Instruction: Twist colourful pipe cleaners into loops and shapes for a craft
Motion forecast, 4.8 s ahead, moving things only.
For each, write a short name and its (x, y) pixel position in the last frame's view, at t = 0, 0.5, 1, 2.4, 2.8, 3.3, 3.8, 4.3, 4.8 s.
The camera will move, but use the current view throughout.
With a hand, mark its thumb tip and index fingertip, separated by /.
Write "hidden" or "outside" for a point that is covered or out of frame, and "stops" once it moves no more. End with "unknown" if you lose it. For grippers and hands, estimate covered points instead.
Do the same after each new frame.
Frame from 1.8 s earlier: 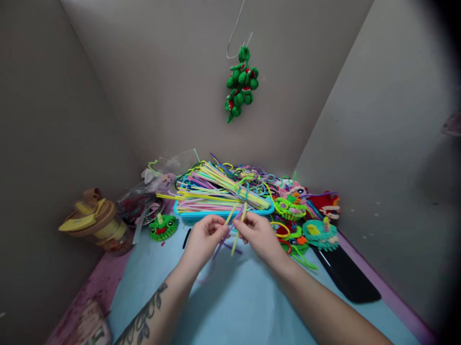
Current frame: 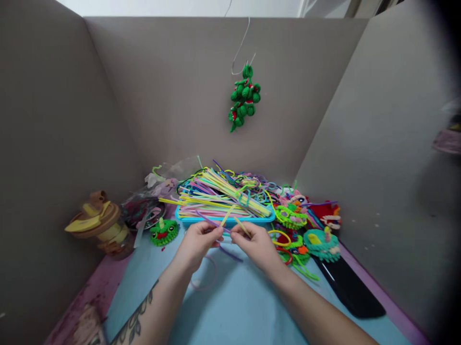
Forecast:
yellow and purple pipe cleaner bunch: (220, 228) (215, 223) (207, 220) (227, 232) (219, 226) (221, 229) (193, 213) (151, 202) (151, 202)
short yellow pipe cleaner: (243, 228) (247, 224) (250, 220) (227, 230) (221, 230) (221, 234) (194, 219) (153, 203) (153, 202)
left hand: (227, 227)/(224, 232) (220, 221)/(216, 229) (212, 216)/(210, 220) (231, 231)/(226, 229) (224, 225)/(215, 228) (226, 229)/(216, 223) (198, 215)/(189, 208) (156, 203)/(148, 199) (158, 200)/(148, 198)

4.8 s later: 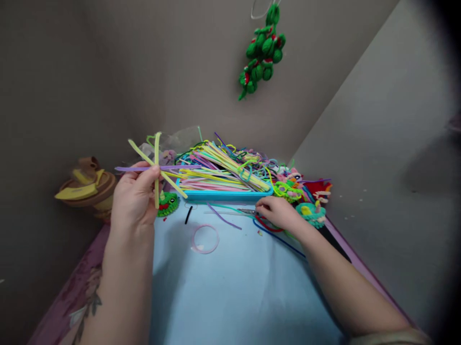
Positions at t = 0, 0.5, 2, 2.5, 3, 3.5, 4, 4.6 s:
yellow and purple pipe cleaner bunch: (156, 170) (164, 169) (158, 166) (170, 170) (177, 171) (172, 170) (176, 172) (188, 176)
short yellow pipe cleaner: (158, 170) (164, 168) (158, 165) (169, 169) (177, 169) (172, 169) (177, 173) (189, 177)
red and yellow handled scissors: (258, 215) (258, 215) (302, 230) (328, 252) (328, 255) (323, 254) (326, 249) (263, 231)
left hand: (164, 168)/(152, 165) (170, 167)/(157, 163) (166, 169)/(153, 164) (176, 170)/(165, 164) (183, 173)/(173, 165) (179, 172)/(167, 165) (181, 172)/(168, 166) (193, 174)/(180, 170)
right hand: (261, 206)/(258, 210) (270, 231)/(264, 232) (286, 228)/(291, 233) (317, 250)/(327, 249) (318, 257)/(337, 253) (322, 259)/(340, 263) (320, 255)/(328, 246) (265, 234)/(268, 225)

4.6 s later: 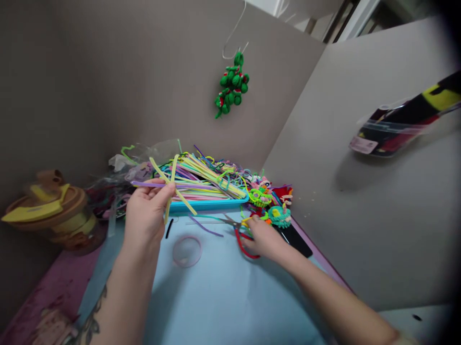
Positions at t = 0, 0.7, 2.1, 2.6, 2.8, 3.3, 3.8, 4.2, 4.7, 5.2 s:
yellow and purple pipe cleaner bunch: (171, 187) (173, 184) (193, 195) (207, 198) (207, 198) (207, 198) (207, 197) (207, 199) (205, 200) (201, 200)
short yellow pipe cleaner: (173, 188) (175, 185) (195, 198) hidden hidden hidden hidden hidden hidden hidden
red and yellow handled scissors: (242, 233) (224, 224) stops
short green pipe cleaner: hidden (268, 233) (247, 196) (212, 193) (211, 195) (210, 195) (209, 194) (209, 196) (205, 200) hidden
left hand: (176, 185)/(163, 181) (179, 184)/(166, 181) (195, 192)/(187, 191) (208, 200)/(203, 198) (207, 201)/(203, 197) (204, 202)/(209, 196) (206, 201)/(209, 198) (207, 201)/(209, 200) (205, 201)/(203, 199) (205, 198)/(198, 199)
right hand: (245, 238)/(247, 229) (273, 232)/(270, 232) (255, 201)/(253, 201) (219, 194)/(214, 195) (216, 197)/(211, 198) (214, 199)/(207, 200) (213, 200)/(206, 199) (212, 200)/(206, 202) (211, 200)/(206, 202) (205, 208)/(199, 212)

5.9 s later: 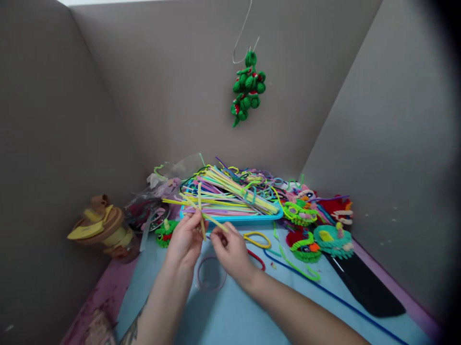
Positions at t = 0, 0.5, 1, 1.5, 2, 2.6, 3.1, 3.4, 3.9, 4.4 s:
yellow and purple pipe cleaner bunch: (201, 214) (221, 222) (223, 230) (228, 233) (224, 228) (224, 227) (223, 226) (228, 230) (227, 227) (224, 226)
left hand: (203, 211)/(199, 213) (224, 221)/(221, 219) (228, 231)/(226, 222) (233, 236)/(233, 224) (230, 228)/(228, 222) (228, 224)/(223, 217) (228, 227)/(223, 222) (234, 229)/(230, 224) (229, 225)/(220, 218) (226, 222)/(218, 218)
right hand: (214, 235)/(212, 238) (226, 225)/(226, 227) (230, 229)/(230, 234) (231, 233)/(232, 236) (232, 227)/(232, 231) (232, 232)/(231, 229) (233, 226)/(236, 224) (232, 233)/(237, 229) (227, 227)/(232, 226) (226, 224)/(228, 222)

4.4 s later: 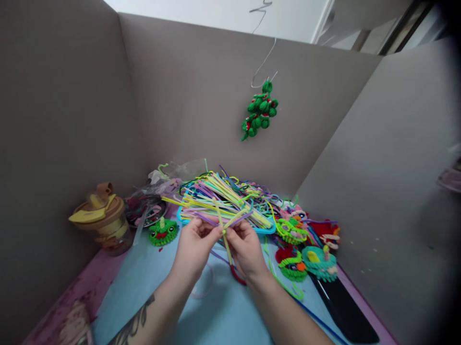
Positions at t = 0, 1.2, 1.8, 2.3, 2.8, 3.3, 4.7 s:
left hand: (227, 226)/(219, 221) (232, 231)/(222, 224) (230, 229)/(225, 224) (226, 227)/(222, 222) (216, 221)/(210, 212) (221, 229)/(225, 226) (222, 230)/(217, 238)
right hand: (226, 229)/(226, 227) (228, 232)/(227, 220) (229, 225)/(228, 229) (225, 226)/(225, 231) (226, 225)/(224, 227) (228, 229)/(224, 230) (222, 231)/(227, 240)

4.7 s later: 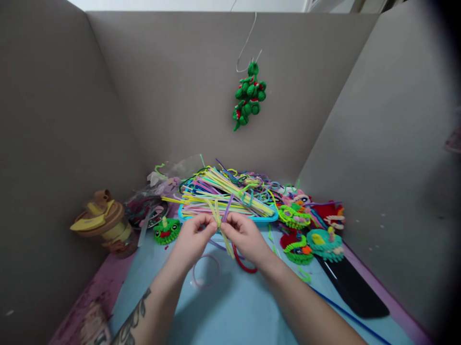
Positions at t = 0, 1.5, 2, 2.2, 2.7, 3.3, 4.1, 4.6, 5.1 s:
yellow and purple pipe cleaner bunch: (220, 223) (224, 226) (222, 225) (221, 224) (221, 221) (220, 220) (216, 215) (218, 219) (200, 207)
short green pipe cleaner: hidden hidden hidden (221, 224) (221, 221) (221, 222) (217, 215) (218, 219) (200, 207)
left hand: (220, 224)/(216, 231) (220, 233)/(221, 230) (216, 228)/(218, 231) (215, 229)/(217, 231) (213, 218)/(206, 204) (221, 220)/(219, 226) (217, 216)/(214, 222) (221, 217)/(219, 225) (199, 207)/(198, 211)
right hand: (220, 224)/(226, 232) (222, 221)/(220, 222) (220, 223)/(223, 221) (221, 223)/(224, 221) (222, 225)/(227, 222) (224, 226)/(225, 220) (223, 220)/(225, 228) (222, 225)/(223, 231) (232, 238)/(233, 244)

